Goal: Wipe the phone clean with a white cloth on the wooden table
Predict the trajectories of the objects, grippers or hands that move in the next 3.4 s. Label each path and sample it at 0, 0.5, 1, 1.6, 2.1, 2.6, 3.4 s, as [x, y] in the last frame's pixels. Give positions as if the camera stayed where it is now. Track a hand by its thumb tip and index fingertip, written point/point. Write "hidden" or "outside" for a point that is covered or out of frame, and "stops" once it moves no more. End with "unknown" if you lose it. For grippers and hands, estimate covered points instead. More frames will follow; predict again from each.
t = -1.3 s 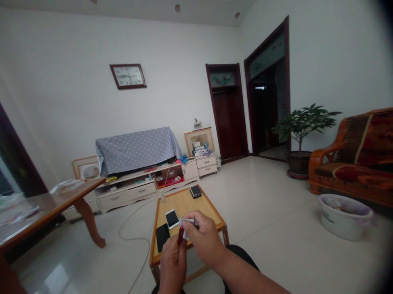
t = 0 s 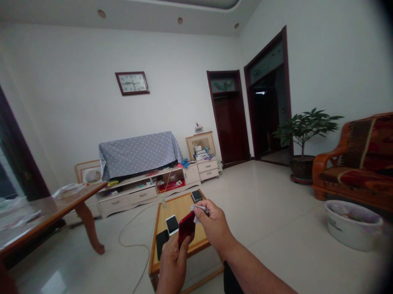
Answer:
red smartphone: [187, 229] [187, 229] [189, 229] [193, 237] [186, 243] [187, 251] [184, 256]
small white cloth: [196, 212] [196, 213] [199, 210] [199, 215] [196, 215] [191, 217] [191, 224]
left hand: [189, 240]/[190, 230] [189, 238]/[192, 229] [190, 232]/[190, 225] [191, 235]/[194, 227] [187, 233]/[197, 235] [188, 240]/[201, 247] [181, 237]/[189, 232]
right hand: [195, 210]/[195, 211] [195, 209]/[195, 209] [197, 206]/[197, 208] [196, 209]/[198, 213] [196, 210]/[194, 214] [191, 213]/[189, 214] [190, 221]/[189, 224]

